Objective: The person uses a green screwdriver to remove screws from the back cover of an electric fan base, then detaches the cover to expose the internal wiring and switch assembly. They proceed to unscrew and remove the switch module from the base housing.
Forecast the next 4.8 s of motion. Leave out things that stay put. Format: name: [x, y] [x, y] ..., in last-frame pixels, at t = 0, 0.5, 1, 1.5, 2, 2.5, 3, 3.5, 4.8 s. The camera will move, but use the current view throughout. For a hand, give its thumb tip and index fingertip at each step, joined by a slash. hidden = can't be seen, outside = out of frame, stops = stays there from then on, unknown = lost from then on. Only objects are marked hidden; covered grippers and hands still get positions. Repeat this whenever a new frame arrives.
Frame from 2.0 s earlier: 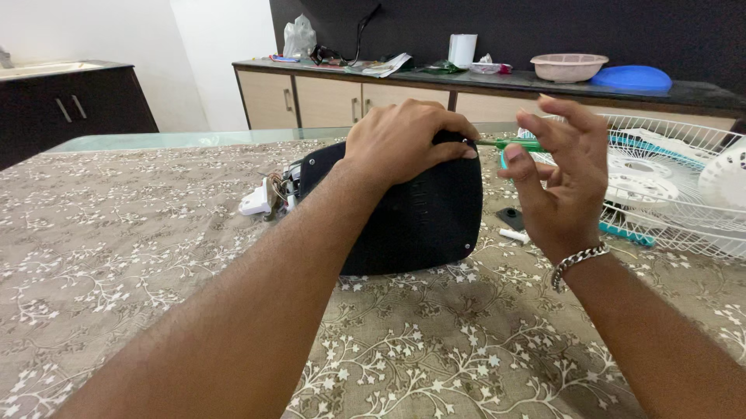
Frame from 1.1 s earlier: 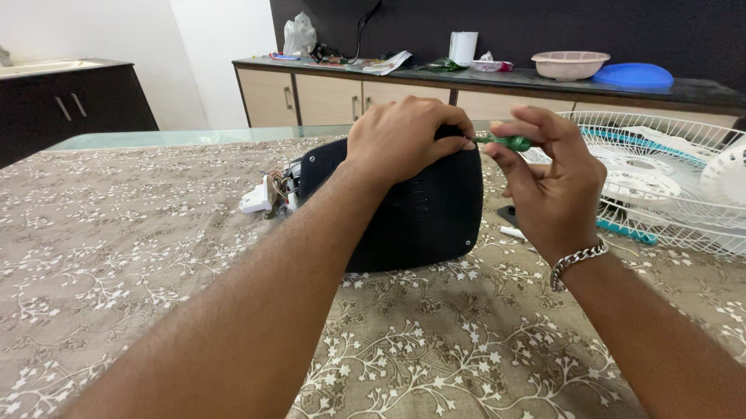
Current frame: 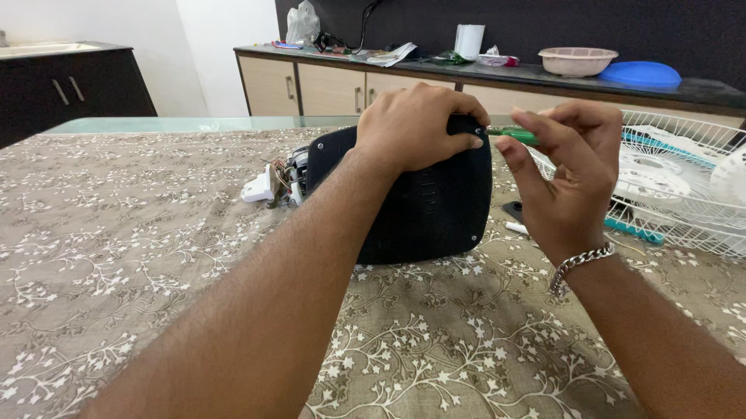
green screwdriver: [514, 134] [520, 134] [517, 132] [511, 134] [515, 135] [519, 134] [518, 138] [553, 146] [438, 221]
small silver screw: [479, 130] [481, 132] [480, 133] [479, 133] [480, 134] [480, 133] [480, 135] [488, 141] [283, 236]
left hand: [479, 148]/[480, 121] [480, 150]/[481, 125] [482, 150]/[482, 126] [480, 149]/[482, 127] [479, 147]/[483, 126] [476, 148]/[484, 129] [479, 149]/[481, 132] [487, 149]/[478, 136] [286, 235]/[286, 235]
right hand: [506, 141]/[517, 118] [512, 134]/[524, 113] [520, 142]/[529, 123] [520, 147]/[521, 133] [515, 142]/[516, 122] [507, 143]/[523, 113] [513, 145]/[521, 113] [564, 124]/[590, 93] [425, 226]/[431, 212]

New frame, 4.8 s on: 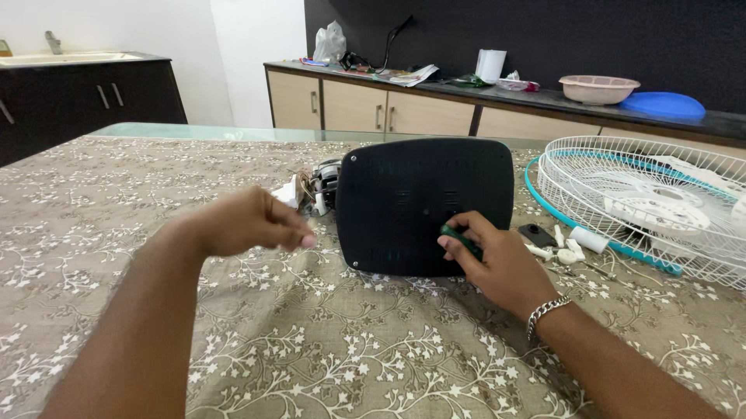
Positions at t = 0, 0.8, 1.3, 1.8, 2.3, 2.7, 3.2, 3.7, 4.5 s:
green screwdriver: [458, 239] [461, 230] [446, 227] [384, 184] [381, 194] [380, 188] [369, 173] [368, 170] [367, 164]
fan base with black cover and attached motor: [425, 207] [431, 206] [442, 198] [432, 202] stops
left hand: [314, 242]/[313, 243] [368, 190]/[342, 162] [398, 175]/[367, 137] [367, 184]/[356, 151] [360, 170]/[354, 154] [360, 174]/[358, 152] [360, 169]/[361, 155] [359, 170]/[360, 156] [361, 168]/[357, 146]
right hand: [445, 242]/[451, 229] [455, 241]/[443, 232] [430, 236]/[429, 218] [362, 190]/[369, 173] [360, 196]/[362, 180] [359, 189]/[360, 173] [363, 186]/[364, 134] [358, 179]/[345, 152] [372, 173]/[354, 139]

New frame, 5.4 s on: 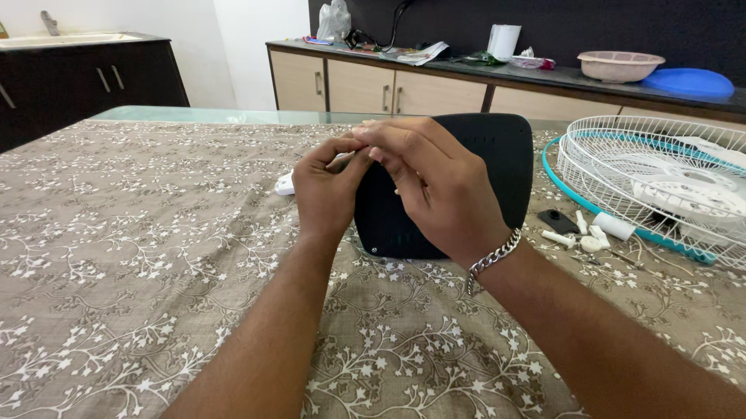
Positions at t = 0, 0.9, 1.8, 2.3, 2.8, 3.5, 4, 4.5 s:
green screwdriver: hidden [392, 150] [373, 140] hidden hidden hidden hidden hidden
left hand: [369, 151]/[366, 144] [369, 152]/[362, 132] [370, 150]/[354, 130] [367, 153]/[363, 136] [367, 153]/[359, 138] [367, 154]/[359, 136] [365, 151]/[361, 136] [364, 152]/[363, 142]
right hand: [380, 151]/[367, 128] [379, 153]/[377, 131] [379, 150]/[359, 111] [380, 158]/[352, 120] [372, 171]/[349, 133] [384, 158]/[369, 130] [375, 166]/[356, 137] [374, 163]/[361, 130]

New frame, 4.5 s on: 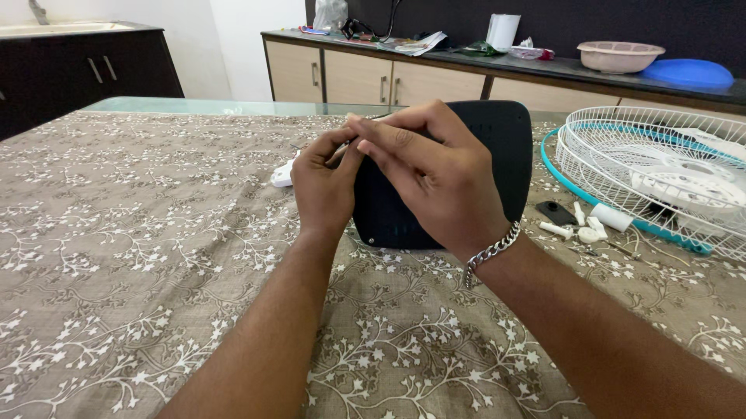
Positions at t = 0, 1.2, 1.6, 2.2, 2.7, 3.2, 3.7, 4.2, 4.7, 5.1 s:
green screwdriver: hidden [372, 135] hidden hidden hidden hidden [369, 136] [377, 148] [410, 128] [419, 188]
small silver screw: hidden [365, 128] hidden hidden hidden hidden [364, 128] [369, 127] [372, 126] [305, 182]
left hand: [360, 141]/[359, 131] [361, 145]/[361, 119] [359, 140]/[361, 117] [361, 141]/[362, 119] [362, 142]/[361, 118] [361, 142]/[361, 118] [361, 149]/[365, 118] [360, 141]/[362, 122] [371, 127]/[351, 136] [302, 187]/[295, 199]
right hand: [370, 152]/[356, 117] [367, 164]/[352, 138] [365, 160]/[356, 121] [377, 155]/[351, 134] [377, 164]/[362, 149] [380, 161]/[361, 138] [364, 164]/[348, 142] [368, 157]/[354, 110] [411, 105]/[413, 75] [400, 150]/[391, 130]

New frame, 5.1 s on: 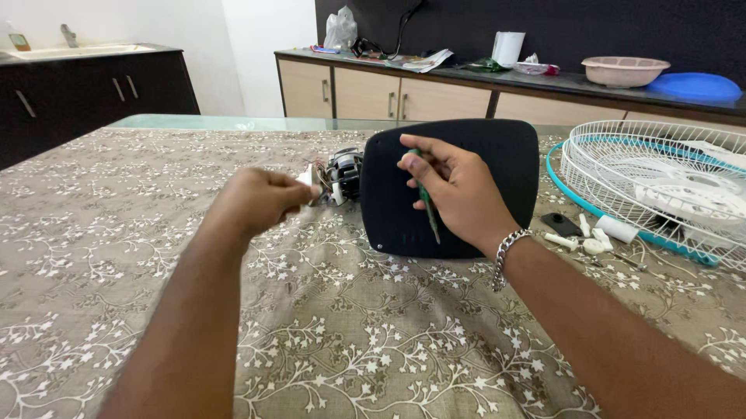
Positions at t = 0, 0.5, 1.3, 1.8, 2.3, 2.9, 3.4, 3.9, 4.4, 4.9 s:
green screwdriver: [427, 198] [423, 205] [457, 202] [454, 178] [456, 189] [455, 193] [452, 194] [440, 192] [435, 201] [424, 207]
fan base with black cover and attached motor: [450, 189] [450, 189] [458, 182] [456, 134] [439, 124] [442, 125] [443, 128] [446, 132] [447, 132] [452, 136]
small silver screw: [317, 191] [299, 277] stops
small silver screw: [379, 246] [379, 246] [379, 246] [379, 246] [379, 246] [379, 246] [379, 246] [410, 207] stops
left hand: [315, 196]/[307, 208] [298, 275]/[291, 274] [403, 188]/[397, 200] [396, 168]/[407, 174] [395, 167]/[398, 175] [393, 167]/[399, 174] [395, 165]/[400, 175] [397, 169]/[403, 176] [398, 169]/[403, 177] [405, 173]/[407, 178]
right hand: [409, 162]/[400, 142] [399, 177]/[390, 161] [453, 184]/[426, 179] [461, 179]/[453, 179] [452, 190]/[453, 181] [445, 193]/[456, 182] [440, 197]/[448, 186] [426, 202]/[433, 189] [424, 210]/[431, 194] [417, 214]/[414, 188]

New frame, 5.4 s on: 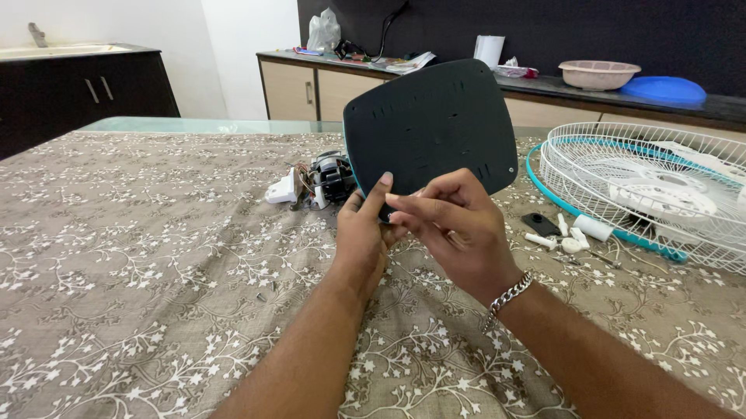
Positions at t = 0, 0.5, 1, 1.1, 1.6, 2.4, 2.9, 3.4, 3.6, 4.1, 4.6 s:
green screwdriver: [414, 198] [409, 211] [409, 211] [412, 212] [417, 213] [402, 216] [407, 215] [411, 215] [413, 215] [416, 232] [428, 227]
fan base with black cover and attached motor: [432, 139] [429, 139] [432, 140] [432, 139] [435, 141] [431, 132] [433, 136] [432, 137] [432, 137] [433, 140] [441, 153]
small silver screw: [389, 217] [390, 218] [391, 216] [392, 218] [394, 216] [390, 214] [391, 214] [392, 215] [393, 215] [397, 222] [401, 228]
left hand: [384, 176]/[390, 182] [380, 178]/[387, 184] [382, 177]/[389, 183] [382, 178]/[390, 183] [385, 177]/[390, 181] [387, 180]/[388, 183] [387, 181]/[390, 181] [386, 181]/[389, 185] [386, 181]/[390, 185] [388, 181]/[389, 185] [401, 190]/[397, 193]
right hand: [400, 220]/[390, 193] [405, 219]/[400, 186] [414, 221]/[405, 190] [419, 226]/[409, 190] [427, 225]/[413, 202] [414, 232]/[404, 211] [401, 244]/[402, 216] [402, 230]/[396, 210] [422, 230]/[408, 206] [406, 240]/[399, 218] [396, 234]/[427, 240]

